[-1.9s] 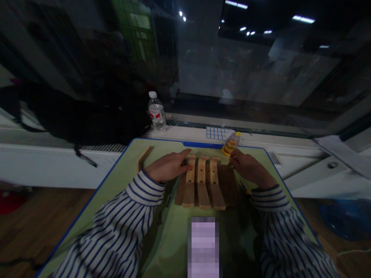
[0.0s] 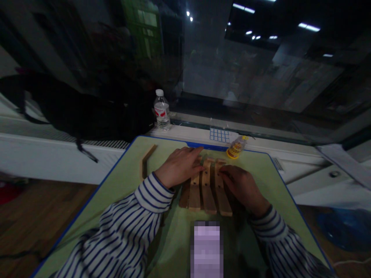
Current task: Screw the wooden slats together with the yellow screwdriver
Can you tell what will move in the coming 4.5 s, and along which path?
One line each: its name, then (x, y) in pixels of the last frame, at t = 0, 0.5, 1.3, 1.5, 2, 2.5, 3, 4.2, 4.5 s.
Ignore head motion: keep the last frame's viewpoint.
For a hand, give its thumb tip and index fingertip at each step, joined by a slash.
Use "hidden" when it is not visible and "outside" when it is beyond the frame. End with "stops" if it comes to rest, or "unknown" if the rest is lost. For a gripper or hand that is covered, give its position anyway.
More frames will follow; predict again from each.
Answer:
left hand: (203, 168)/(203, 149) (203, 168)/(203, 149) (203, 168)/(203, 150) (203, 168)/(203, 149) (203, 168)/(203, 149) (203, 168)/(203, 149) (203, 167)/(202, 148) (203, 181)/(208, 180) (210, 181)/(214, 181)
right hand: (223, 175)/(219, 173) (222, 175)/(218, 174) (222, 175)/(218, 174) (222, 175)/(218, 174) (223, 176)/(219, 175) (222, 176)/(218, 174) (226, 174)/(223, 170) (264, 208)/(263, 199) (264, 212)/(263, 200)

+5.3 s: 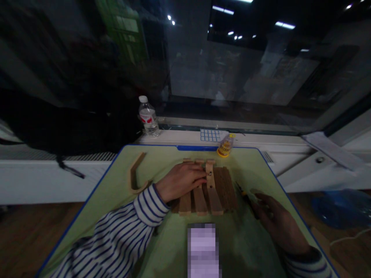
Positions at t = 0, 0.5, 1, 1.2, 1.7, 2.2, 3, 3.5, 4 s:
yellow and black screwdriver: (248, 201) (248, 201) (248, 201) (248, 201) (250, 202) (259, 201) (250, 150) (220, 158) (218, 160)
right hand: (256, 208)/(254, 196) (256, 208)/(254, 195) (256, 209)/(254, 195) (256, 209)/(254, 196) (255, 216)/(257, 206) (262, 208)/(264, 202) (252, 152)/(260, 136) (221, 161)/(221, 150) (219, 162)/(218, 151)

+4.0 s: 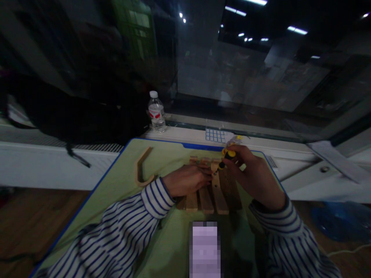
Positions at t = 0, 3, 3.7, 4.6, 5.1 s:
left hand: (210, 183)/(215, 185) (211, 176)/(216, 176) (222, 170)/(220, 165) stops

